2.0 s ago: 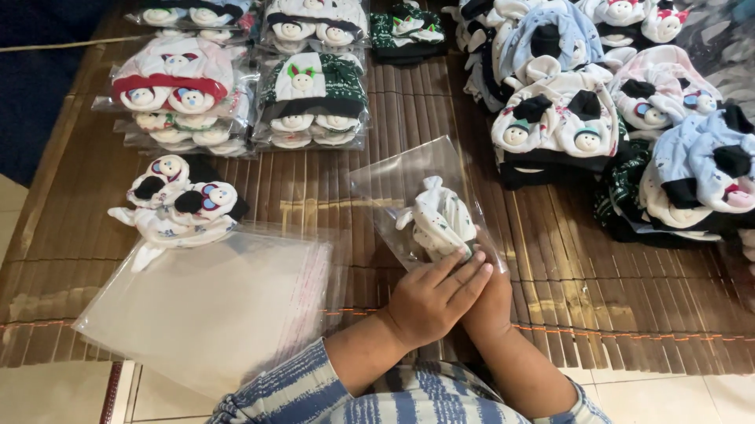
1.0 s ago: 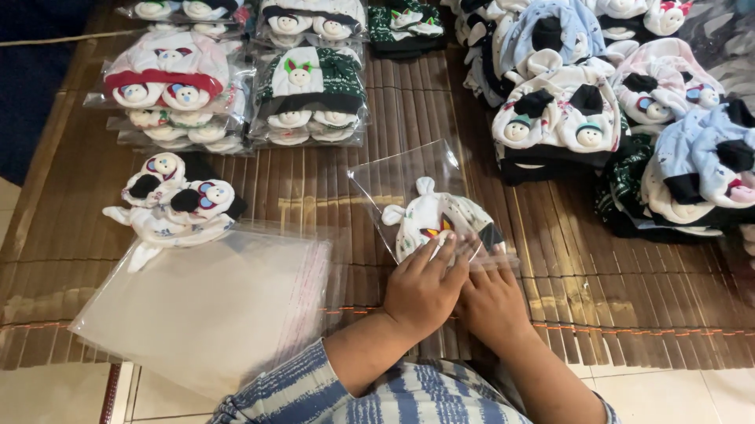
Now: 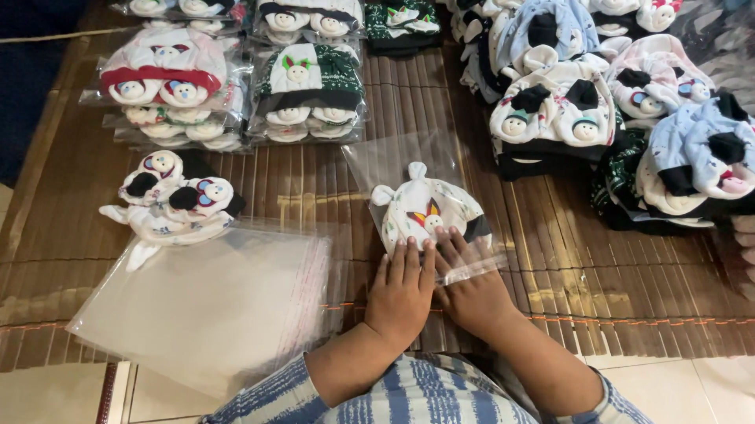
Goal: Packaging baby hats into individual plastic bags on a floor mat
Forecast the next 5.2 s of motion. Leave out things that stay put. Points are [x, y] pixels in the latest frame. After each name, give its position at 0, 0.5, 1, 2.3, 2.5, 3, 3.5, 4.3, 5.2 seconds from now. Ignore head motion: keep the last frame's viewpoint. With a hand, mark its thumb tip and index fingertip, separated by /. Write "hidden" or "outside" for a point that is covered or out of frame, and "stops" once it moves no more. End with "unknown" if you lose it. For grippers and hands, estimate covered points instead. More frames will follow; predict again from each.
white baby hat and booties set with fox face: [432, 217] [417, 206] [407, 207] [393, 190] [395, 187] [391, 185] [399, 191] [408, 197] [413, 207]
clear plastic packaging bag: [425, 210] [408, 202] [398, 204] [396, 202] [397, 199] [394, 198] [399, 206] [412, 216] [413, 226]
left hand: [432, 270]/[432, 239] [440, 265]/[435, 233] [468, 235]/[459, 217] [448, 255]/[454, 232] [448, 255]/[455, 231] [448, 261]/[453, 235] [439, 294]/[433, 253] [348, 224]/[337, 195] [420, 198]/[410, 160]
right hand: [430, 284]/[428, 245] [413, 263]/[401, 228] [403, 258]/[391, 226] [389, 250]/[379, 225] [396, 250]/[380, 225] [399, 257]/[386, 223] [477, 240]/[472, 249] [473, 238]/[475, 238] [419, 197]/[420, 163]

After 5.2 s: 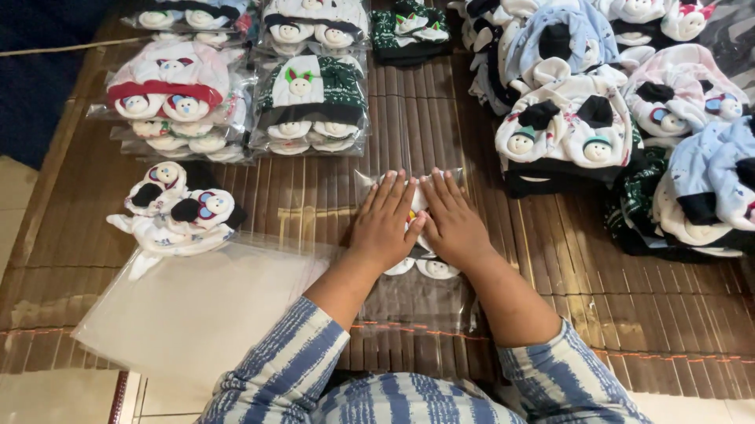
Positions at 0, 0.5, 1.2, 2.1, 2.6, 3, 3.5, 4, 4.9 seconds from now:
left hand: [423, 218]/[413, 179] [423, 218]/[412, 180] [420, 212]/[393, 171] [402, 200]/[372, 169] [412, 224]/[407, 185] [409, 224]/[404, 183] [409, 225]/[403, 187] [414, 232]/[404, 195] [356, 264]/[339, 238]
right hand: [422, 216]/[424, 181] [419, 214]/[420, 180] [429, 204]/[433, 168] [436, 192]/[449, 166] [418, 224]/[419, 189] [416, 221]/[414, 187] [415, 223]/[414, 190] [419, 243]/[415, 206] [487, 262]/[486, 257]

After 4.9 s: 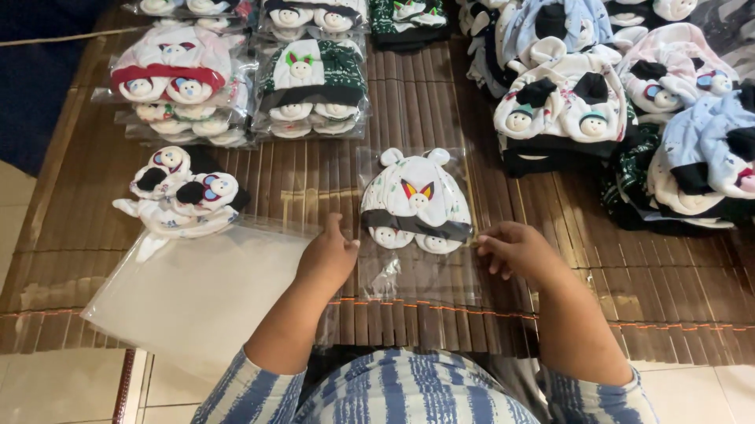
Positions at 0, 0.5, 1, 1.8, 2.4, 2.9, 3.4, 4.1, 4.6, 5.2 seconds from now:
clear plastic packaging bag: [418, 221] [417, 222] [417, 223] [416, 223] [415, 225] [415, 219] [419, 204] [428, 198] [425, 195] [423, 194]
left hand: [355, 243]/[339, 219] [359, 246]/[344, 222] [356, 248]/[344, 241] [361, 256]/[363, 253] [360, 255]/[360, 250] [356, 240]/[358, 238] [353, 228]/[345, 216] [357, 253]/[371, 231] [359, 252]/[370, 230] [349, 236]/[358, 233]
right hand: [483, 240]/[482, 236] [475, 248]/[476, 241] [474, 252]/[476, 251] [473, 255]/[473, 254] [472, 257]/[472, 252] [479, 244]/[477, 241] [484, 234]/[483, 232] [480, 252]/[482, 246] [478, 246]/[479, 244] [478, 245]/[476, 243]

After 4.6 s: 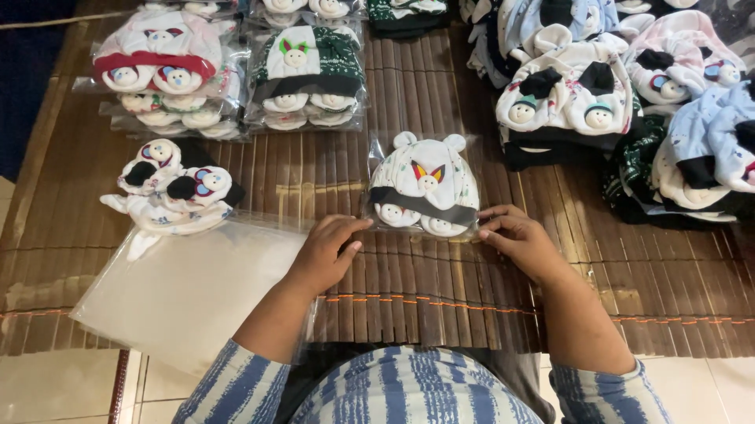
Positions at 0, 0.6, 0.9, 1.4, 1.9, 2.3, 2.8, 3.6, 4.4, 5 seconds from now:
white baby hat and booties set with fox face: [425, 186] [422, 185] [416, 191] [413, 191] [415, 189] [410, 189] [405, 193] stops
clear plastic packaging bag: [425, 186] [422, 185] [416, 191] [413, 191] [415, 189] [410, 189] [405, 193] stops
empty clear plastic bag: [203, 292] [203, 292] [203, 292] [203, 292] [203, 292] [203, 292] [203, 292] [166, 194] stops
left hand: [357, 245]/[368, 223] [347, 228]/[356, 225] [351, 232]/[346, 216] [348, 236]/[351, 219] [345, 230]/[356, 206] [343, 229]/[355, 202] [331, 208]/[339, 189] [386, 182]/[381, 162] [403, 179]/[385, 146] [401, 179]/[385, 148]
right hand: [479, 238]/[479, 235] [478, 236]/[477, 235] [476, 242]/[476, 239] [475, 241]/[476, 239] [455, 218]/[461, 193] [424, 222]/[425, 186] [422, 225]/[419, 189] [418, 193]/[416, 162] [401, 180]/[398, 144] [399, 180]/[397, 149]

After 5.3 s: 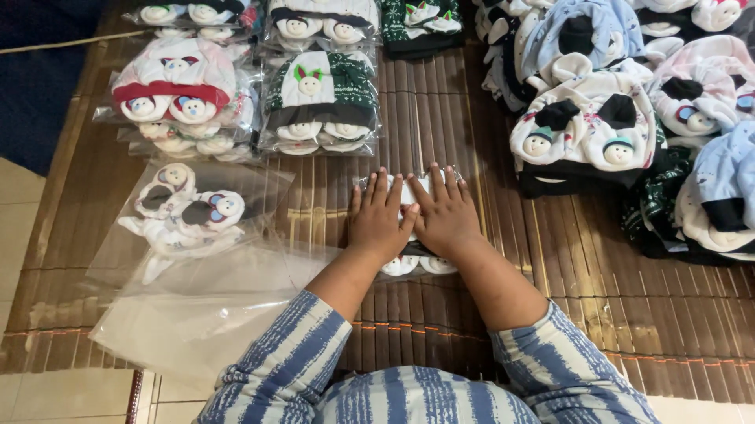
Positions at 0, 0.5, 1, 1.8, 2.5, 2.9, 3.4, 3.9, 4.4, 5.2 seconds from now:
left hand: [416, 208]/[398, 177] [416, 206]/[396, 176] [412, 202]/[390, 174] [424, 204]/[405, 168] [424, 202]/[402, 175] [366, 178]/[381, 158] [422, 214]/[407, 184] [419, 223]/[403, 184] [343, 149]/[334, 111] [330, 120]/[340, 109]
right hand: [411, 208]/[412, 178] [411, 210]/[415, 174] [409, 211]/[417, 173] [412, 205]/[410, 172] [407, 203]/[411, 177] [426, 186]/[433, 154] [421, 219]/[412, 185] [416, 225]/[407, 188] stops

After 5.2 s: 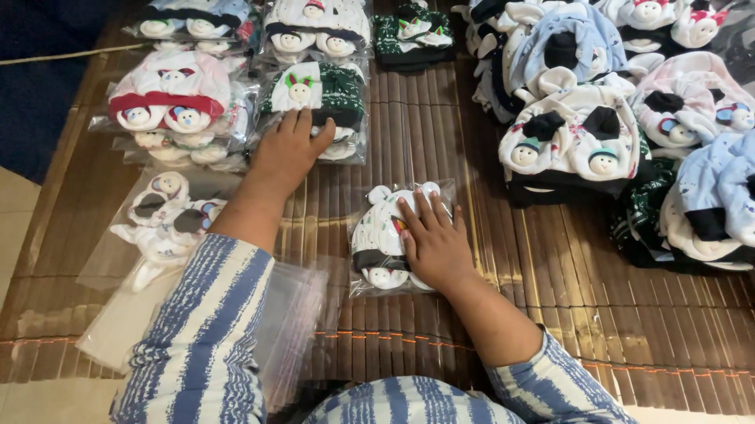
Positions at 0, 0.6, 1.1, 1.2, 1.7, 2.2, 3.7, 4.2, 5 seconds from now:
white baby hat and booties set with fox face: [402, 238] [402, 238] [402, 238] [402, 238] [408, 245] [407, 254] [314, 85] [319, 90] [307, 97]
clear plastic packaging bag: [402, 238] [402, 238] [402, 238] [402, 238] [408, 245] [407, 254] [314, 88] [319, 92] [307, 99]
left hand: [318, 130]/[328, 119] [318, 144]/[345, 138] [322, 138]/[349, 133] [320, 139]/[350, 134] [353, 254]/[326, 233] [362, 266]/[333, 254] [257, 85]/[245, 68] [348, 71]/[325, 30] [353, 92]/[332, 53]
right hand: [405, 234]/[400, 201] [405, 234]/[399, 201] [406, 234]/[401, 200] [406, 234]/[401, 201] [404, 317]/[387, 256] [404, 316]/[390, 267] [434, 270]/[438, 238] [430, 268]/[432, 236] [427, 270]/[429, 242]

